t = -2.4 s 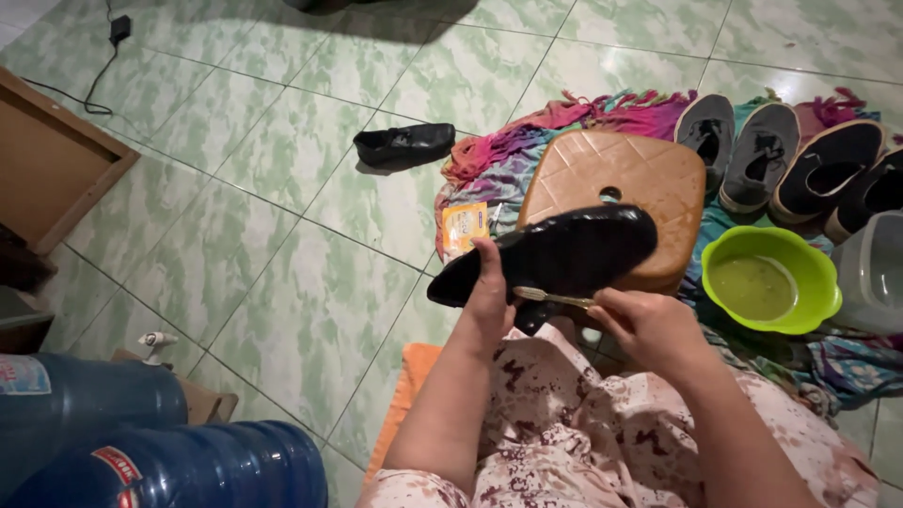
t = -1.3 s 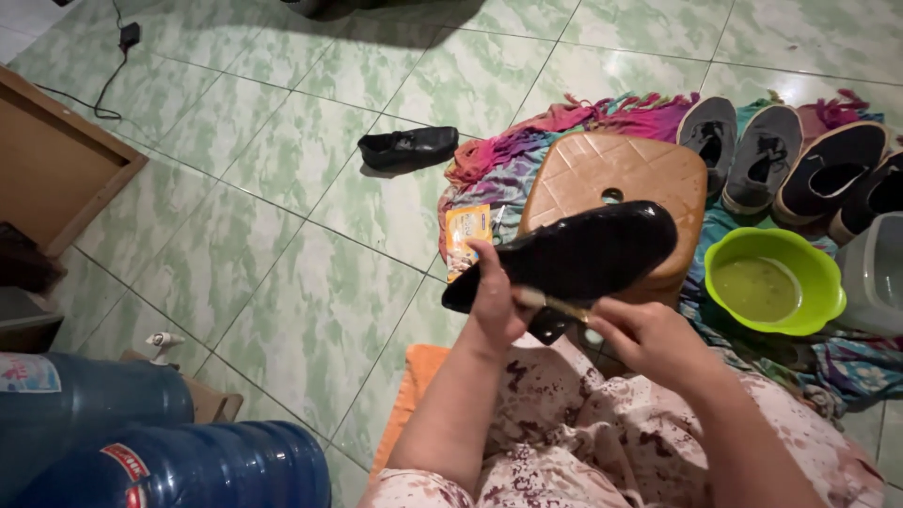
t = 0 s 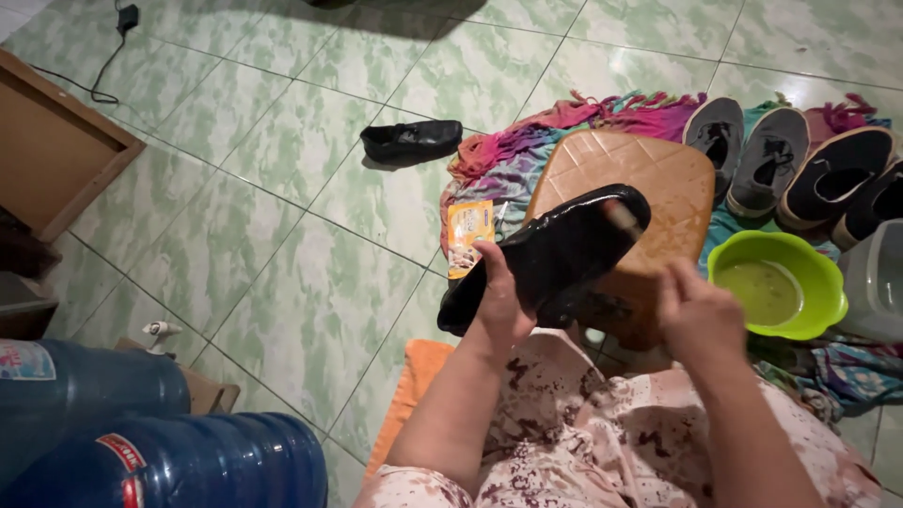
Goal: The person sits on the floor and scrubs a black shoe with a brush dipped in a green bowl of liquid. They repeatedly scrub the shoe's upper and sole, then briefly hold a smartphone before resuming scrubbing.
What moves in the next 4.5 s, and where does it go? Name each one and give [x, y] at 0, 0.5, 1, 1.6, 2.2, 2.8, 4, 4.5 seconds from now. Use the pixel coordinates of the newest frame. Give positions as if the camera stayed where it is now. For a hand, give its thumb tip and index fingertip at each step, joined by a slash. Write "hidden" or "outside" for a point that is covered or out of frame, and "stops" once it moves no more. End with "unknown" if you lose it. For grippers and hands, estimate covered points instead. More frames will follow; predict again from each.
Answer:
glossy black lace-up shoe: [547, 262] [544, 254] [556, 260] [562, 256] [613, 250] [594, 226] [580, 228] [586, 238]
yellowish toothbrush: [645, 247] [597, 274] [616, 249] [576, 288] [649, 237] [658, 255] [616, 268] [668, 234]
left hand: [466, 236]/[566, 229] [457, 234]/[550, 222] [486, 242]/[568, 227] [467, 229]/[558, 225] [575, 182]/[635, 210] [597, 167]/[619, 195] [527, 240]/[516, 244] [552, 284]/[533, 258]
right hand: [647, 284]/[652, 283] [620, 304]/[616, 294] [634, 289]/[626, 284] [602, 303]/[602, 301] [657, 267]/[656, 270] [675, 276]/[672, 272] [640, 297]/[641, 281] [672, 273]/[670, 268]

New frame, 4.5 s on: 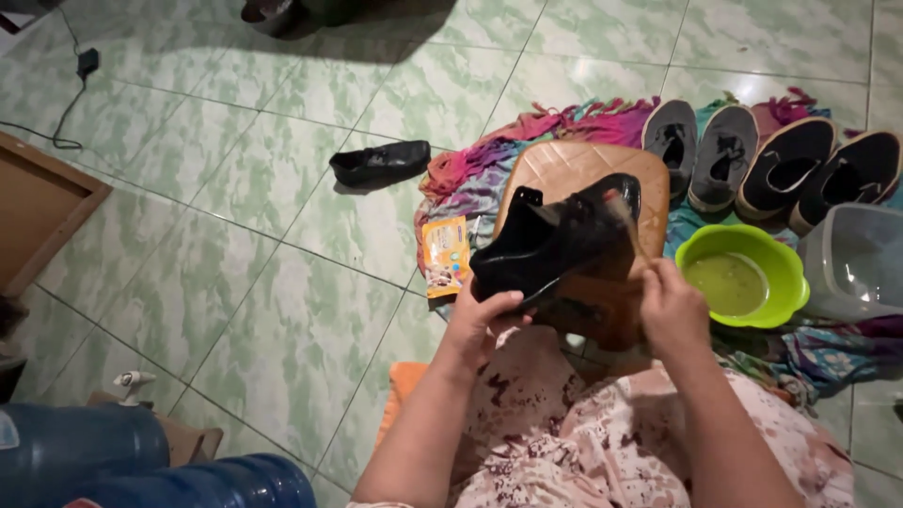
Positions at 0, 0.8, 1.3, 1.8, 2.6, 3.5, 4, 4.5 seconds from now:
glossy black lace-up shoe: [553, 244] [549, 237] [565, 249] [562, 251] [560, 246] [558, 239] [565, 236] [577, 240]
yellowish toothbrush: [632, 233] [597, 262] [586, 270] [586, 278] [572, 287] [604, 263] [581, 270] [602, 275]
left hand: [524, 292]/[505, 268] [505, 286]/[493, 255] [531, 317]/[504, 255] [522, 317]/[500, 259] [517, 304]/[500, 250] [517, 288]/[504, 246] [534, 288]/[509, 235] [553, 295]/[529, 224]
right hand: [639, 271]/[637, 266] [621, 304]/[616, 297] [607, 304]/[601, 300] [611, 311]/[606, 306] [595, 331]/[589, 324] [615, 309]/[613, 301] [593, 322]/[587, 313] [634, 321]/[628, 304]

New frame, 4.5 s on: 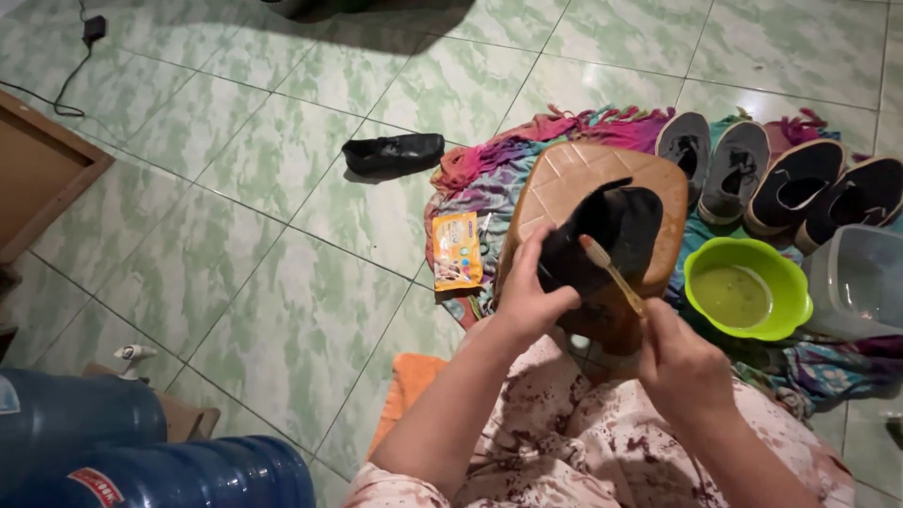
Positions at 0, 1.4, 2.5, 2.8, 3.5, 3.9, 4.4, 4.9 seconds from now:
glossy black lace-up shoe: [598, 243] [629, 287] [584, 244] [571, 243] [572, 240] [572, 244] [561, 243] [573, 257]
yellowish toothbrush: [618, 279] [649, 300] [644, 229] [618, 249] [628, 272] [675, 226] [681, 235] [665, 251]
left hand: [572, 295]/[550, 224] [556, 353]/[548, 280] [522, 322]/[529, 254] [521, 320]/[517, 241] [528, 297]/[509, 241] [524, 300]/[509, 244] [516, 296]/[501, 262] [530, 317]/[511, 255]
right hand: [648, 327]/[643, 310] [706, 332]/[699, 336] [664, 263]/[661, 261] [648, 280]/[648, 279] [658, 302]/[662, 306] [694, 251]/[693, 255] [700, 264]/[695, 258] [672, 282]/[668, 280]

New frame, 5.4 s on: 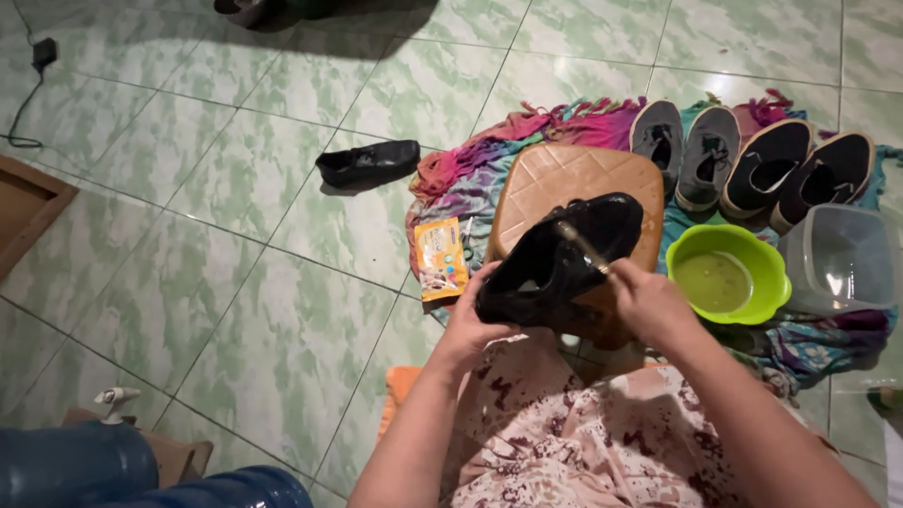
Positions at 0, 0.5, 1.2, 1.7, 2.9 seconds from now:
glossy black lace-up shoe: [557, 262] [563, 264] [570, 267] [589, 270] [580, 255]
yellowish toothbrush: [593, 255] [621, 251] [630, 258] [665, 299] [638, 264]
left hand: [527, 339]/[503, 265] [525, 330]/[508, 264] [529, 330]/[519, 268] [529, 323]/[534, 279] [508, 305]/[527, 249]
right hand: [612, 283]/[607, 279] [649, 277]/[639, 281] [652, 285]/[645, 280] [703, 315]/[700, 303] [649, 268]/[641, 261]

